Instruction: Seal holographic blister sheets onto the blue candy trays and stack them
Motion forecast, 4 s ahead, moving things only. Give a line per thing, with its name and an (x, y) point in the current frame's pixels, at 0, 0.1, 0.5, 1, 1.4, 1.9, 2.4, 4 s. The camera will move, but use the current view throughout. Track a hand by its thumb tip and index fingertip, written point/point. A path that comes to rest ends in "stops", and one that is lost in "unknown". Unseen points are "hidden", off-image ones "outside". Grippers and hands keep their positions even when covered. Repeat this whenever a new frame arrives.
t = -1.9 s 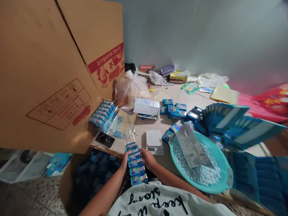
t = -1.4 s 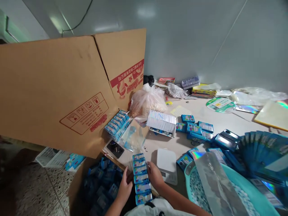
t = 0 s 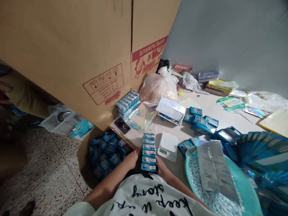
blue candy tray in clear wrap: (149, 152) (149, 151) (149, 150) (147, 143) (146, 141) (147, 140) (148, 138) (153, 130)
left hand: (144, 161)/(144, 148) (144, 166)/(144, 149) (145, 168)/(145, 148) (142, 159)/(143, 145) (141, 153)/(140, 139) (142, 153)/(142, 144) (143, 153)/(142, 147) (155, 132)/(152, 130)

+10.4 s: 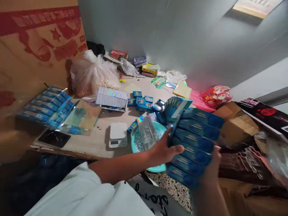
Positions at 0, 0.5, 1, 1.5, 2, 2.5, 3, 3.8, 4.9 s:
blue candy tray: (194, 146) (81, 136) (87, 133) (94, 131) stops
holographic sticker sheet: (148, 132) (148, 132) (148, 132) (155, 136) (175, 133) (144, 149) (144, 149) (151, 143) (151, 138)
left hand: (185, 150)/(174, 129) (85, 136)/(86, 139) unknown

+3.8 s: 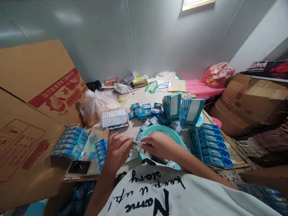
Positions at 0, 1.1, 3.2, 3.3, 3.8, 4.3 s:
holographic sticker sheet: (139, 144) (138, 140) (140, 141) (140, 141) (140, 142) (134, 138)
left hand: (129, 144)/(134, 139) (132, 143)/(137, 139) (132, 144)/(136, 140) (132, 144)/(136, 141) (132, 145)/(135, 142) (136, 150)/(139, 145)
right hand: (143, 146)/(145, 149) (145, 141)/(142, 141) (145, 142)/(147, 146) (146, 142)/(148, 146) (144, 144)/(149, 148) (145, 141)/(153, 146)

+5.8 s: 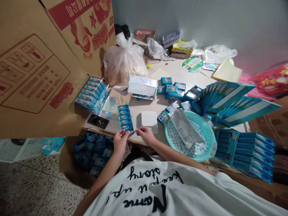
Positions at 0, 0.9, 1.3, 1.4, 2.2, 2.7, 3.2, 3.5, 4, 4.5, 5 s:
holographic sticker sheet: (185, 128) (185, 128) (185, 128) (185, 128) (179, 118) (180, 129) (167, 140) (161, 140) (160, 135) (152, 126) (176, 124)
small holographic sticker: hidden hidden hidden hidden hidden hidden hidden hidden hidden (159, 139) (128, 132)
left hand: (129, 131)/(125, 130) (127, 131)/(124, 131) (126, 131)/(124, 132) (129, 131)/(128, 132) (179, 125)/(184, 122) (180, 131)/(186, 126) (171, 143)/(167, 141) (162, 144)/(162, 139) (156, 143)/(165, 141) (154, 146)/(160, 145) (126, 134)/(118, 137)
right hand: (136, 129)/(136, 134) (132, 131)/(135, 133) (140, 129)/(140, 134) (158, 125)/(157, 124) (186, 125)/(183, 123) (189, 132)/(187, 136) (179, 141)/(177, 146) (171, 142)/(170, 145) (170, 138)/(165, 139) (171, 128)/(170, 130) (173, 129)/(173, 119)

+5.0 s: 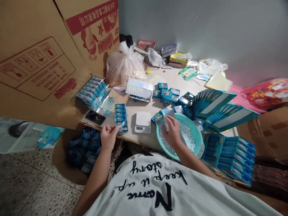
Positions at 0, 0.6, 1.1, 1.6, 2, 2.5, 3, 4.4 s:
holographic sticker sheet: (166, 124) (172, 125) (172, 125) (170, 122) (171, 123) (168, 128) (165, 119) (166, 116)
left hand: (118, 127)/(111, 130) (121, 122)/(114, 124) (119, 122)/(114, 124) (144, 123)/(143, 123) (167, 118)/(160, 115) (154, 118)/(148, 116) (163, 119)/(165, 114) (158, 114)/(168, 112)
right hand: (162, 126)/(163, 117) (126, 121)/(127, 119) (126, 121)/(130, 124) (179, 129)/(176, 124) (174, 130)/(170, 121) (184, 122)/(180, 117) (172, 120)/(166, 123) (173, 116)/(167, 117)

